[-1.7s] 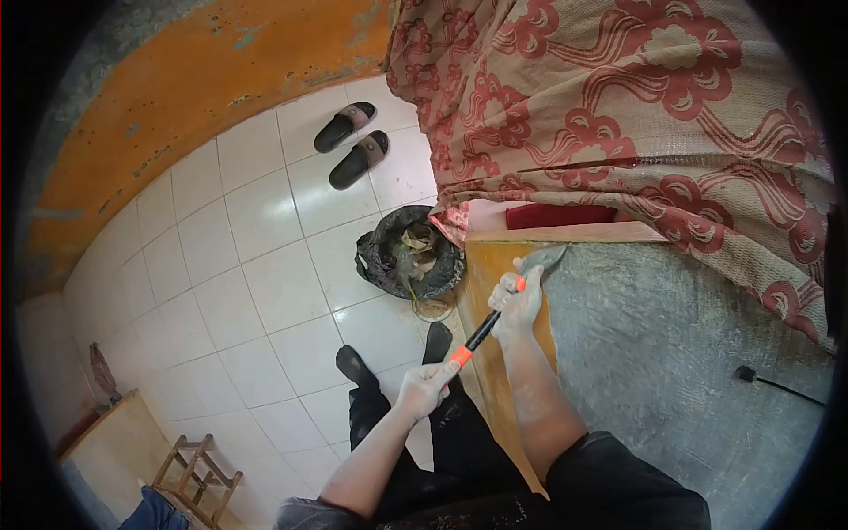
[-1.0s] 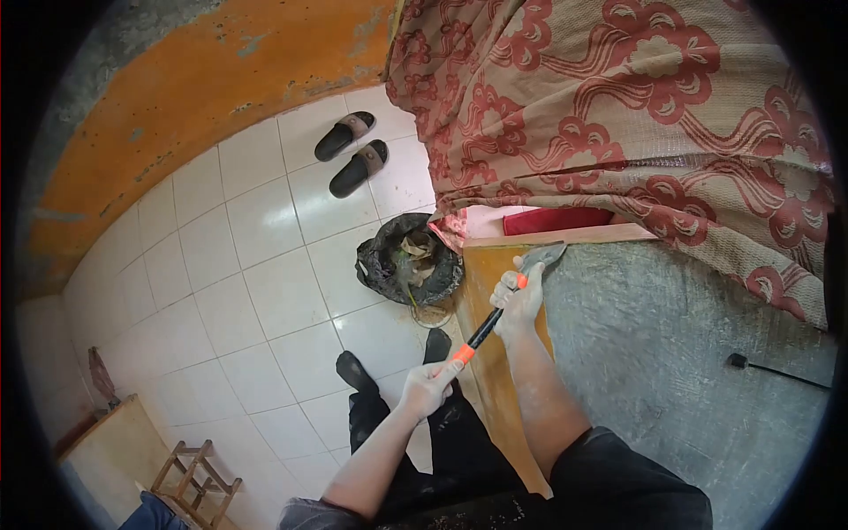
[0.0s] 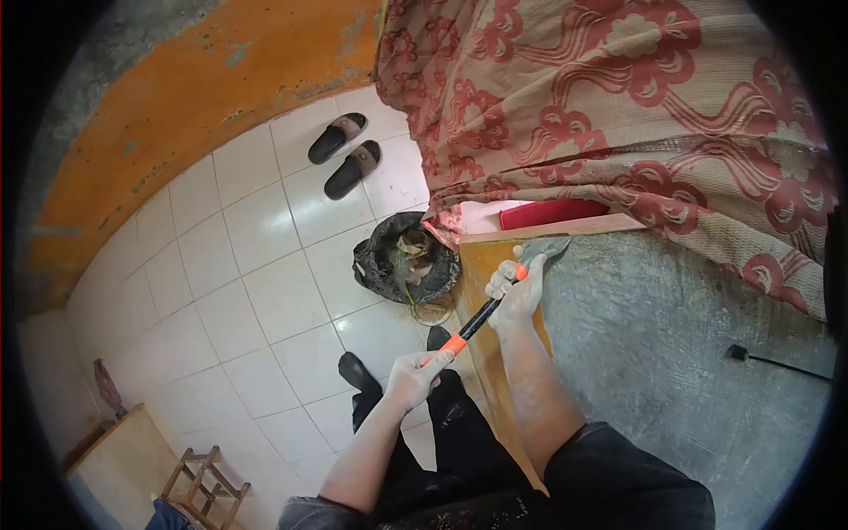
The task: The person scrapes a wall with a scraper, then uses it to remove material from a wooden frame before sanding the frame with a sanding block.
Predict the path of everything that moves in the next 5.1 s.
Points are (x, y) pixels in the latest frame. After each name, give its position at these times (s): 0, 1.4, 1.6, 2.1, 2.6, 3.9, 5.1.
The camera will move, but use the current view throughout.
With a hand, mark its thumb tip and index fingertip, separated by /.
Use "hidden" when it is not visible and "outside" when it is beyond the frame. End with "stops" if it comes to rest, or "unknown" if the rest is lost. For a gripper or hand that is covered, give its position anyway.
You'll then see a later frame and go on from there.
orange and black handled wall scraper: (493, 303) (533, 343) (530, 338) (533, 338) (529, 332) (530, 335) (643, 473)
left hand: (449, 353)/(450, 368) (484, 400)/(484, 412) (482, 392)/(479, 410) (478, 394)/(476, 410) (476, 389)/(480, 398) (481, 389)/(480, 407) (538, 488)/(530, 478)
right hand: (546, 258)/(520, 252) (595, 281)/(566, 274) (592, 279)/(561, 269) (595, 284)/(565, 270) (592, 280)/(562, 267) (590, 276)/(560, 262) (716, 475)/(716, 452)

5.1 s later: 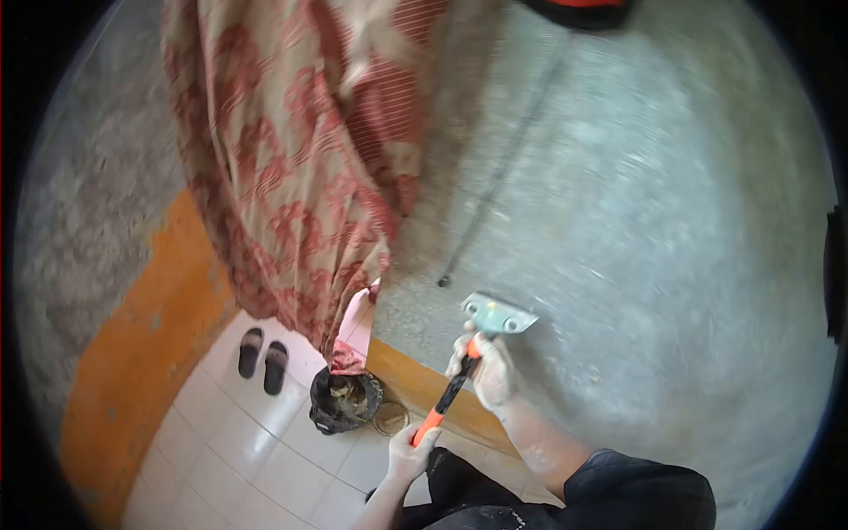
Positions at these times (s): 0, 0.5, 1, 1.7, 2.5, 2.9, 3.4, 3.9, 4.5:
orange and black handled wall scraper: (461, 375) (615, 373) (678, 347) (652, 261) (713, 265) (722, 262) (717, 262) (716, 258) (710, 259)
left hand: (435, 432)/(433, 432) (554, 436)/(548, 430) (622, 435)/(610, 406) (590, 419)/(569, 363) (680, 457)/(674, 367) (685, 468)/(682, 377) (669, 473)/(675, 381) (664, 472)/(674, 375) (659, 463)/(656, 369)
right hand: (480, 335)/(468, 328) (655, 345)/(646, 325) (720, 320)/(707, 304) (702, 231)/(713, 201) (682, 159)/(720, 135) (681, 156)/(727, 126) (673, 160)/(716, 125) (686, 148)/(721, 118) (683, 146)/(721, 124)

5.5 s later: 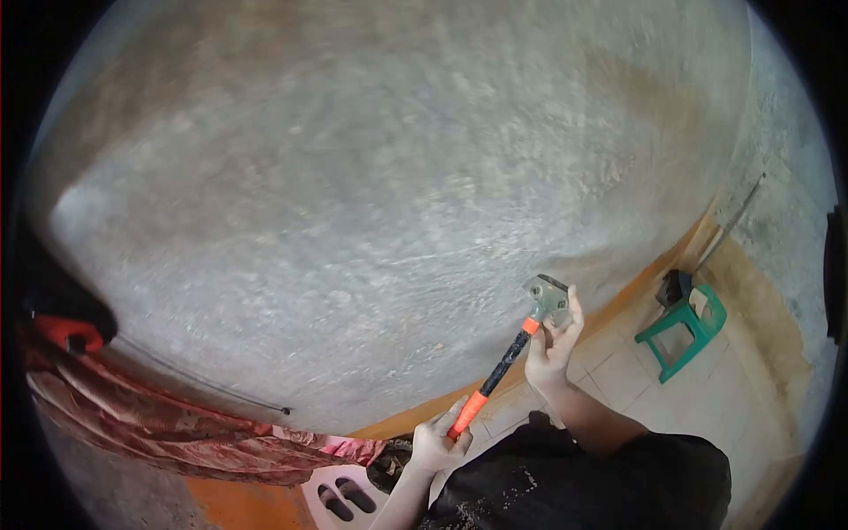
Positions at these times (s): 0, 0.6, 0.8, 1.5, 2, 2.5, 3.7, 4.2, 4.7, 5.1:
orange and black handled wall scraper: (510, 355) (560, 313) (566, 319) (598, 300) (601, 297) (601, 298) (599, 298) (613, 304) (618, 335) (622, 307)
left hand: (466, 430)/(463, 398) (539, 376)/(525, 375) (546, 378)/(535, 379) (604, 351)/(599, 360) (607, 351)/(601, 357) (609, 353)/(602, 363) (605, 346)/(602, 353) (614, 352)/(608, 362) (616, 381)/(615, 399) (619, 347)/(625, 366)
right hand: (535, 326)/(573, 294) (578, 286)/(587, 275) (594, 283)/(585, 286) (596, 253)/(596, 251) (597, 251)/(598, 248) (596, 251)/(597, 249) (595, 247)/(595, 247) (614, 249)/(614, 259) (620, 286)/(619, 302) (616, 266)/(619, 273)

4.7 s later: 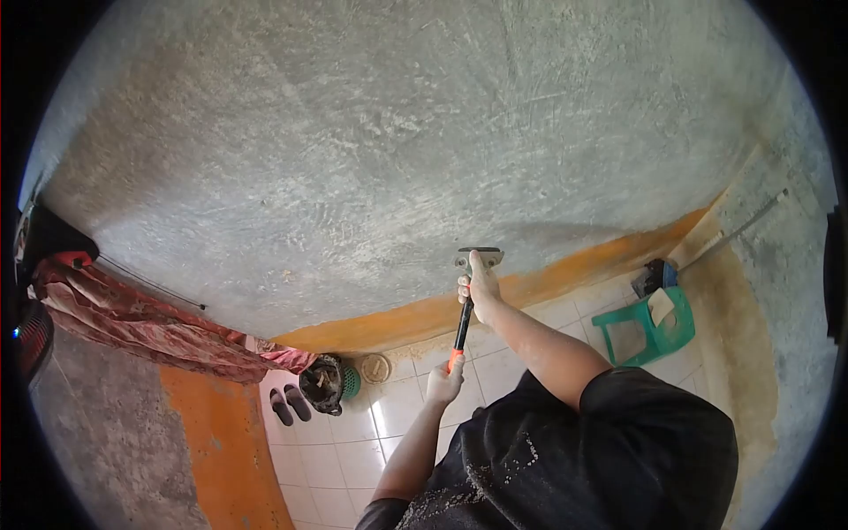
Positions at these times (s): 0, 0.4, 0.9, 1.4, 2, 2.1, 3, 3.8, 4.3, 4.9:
orange and black handled wall scraper: (468, 307) (482, 277) stops
left hand: (461, 357)/(461, 376) (478, 322)/(480, 345) (485, 317)/(490, 341) stops
right hand: (473, 253)/(471, 271) (471, 229)/(477, 238) (471, 221)/(473, 232) stops

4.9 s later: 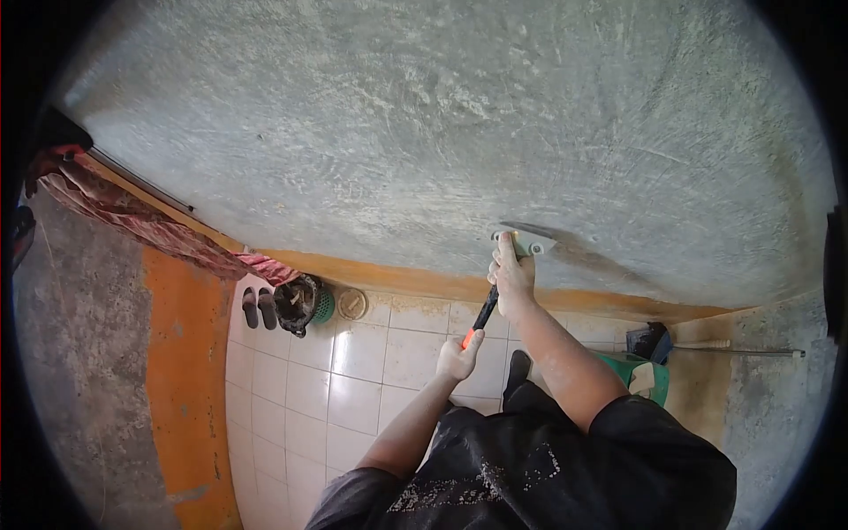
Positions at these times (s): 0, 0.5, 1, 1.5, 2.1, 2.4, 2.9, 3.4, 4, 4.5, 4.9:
orange and black handled wall scraper: (494, 294) (494, 294) (496, 297) (494, 298) (492, 297) (489, 305) (473, 301) (455, 292) (454, 293) (459, 297) (462, 298)
left hand: (480, 333)/(470, 357) (480, 332)/(473, 354) (481, 335)/(473, 358) (481, 335)/(473, 358) (480, 336)/(473, 362) (477, 346)/(470, 369) (464, 340)/(459, 361) (450, 333)/(443, 358) (451, 336)/(445, 359) stops
right hand: (503, 235)/(500, 249) (504, 232)/(503, 250) (503, 237)/(501, 251) (501, 235)/(499, 250) (495, 236)/(495, 253) (493, 248)/(492, 261) (474, 241)/(472, 258) (453, 233)/(453, 249) (453, 233)/(451, 250) (458, 238)/(456, 255) (462, 238)/(460, 256)

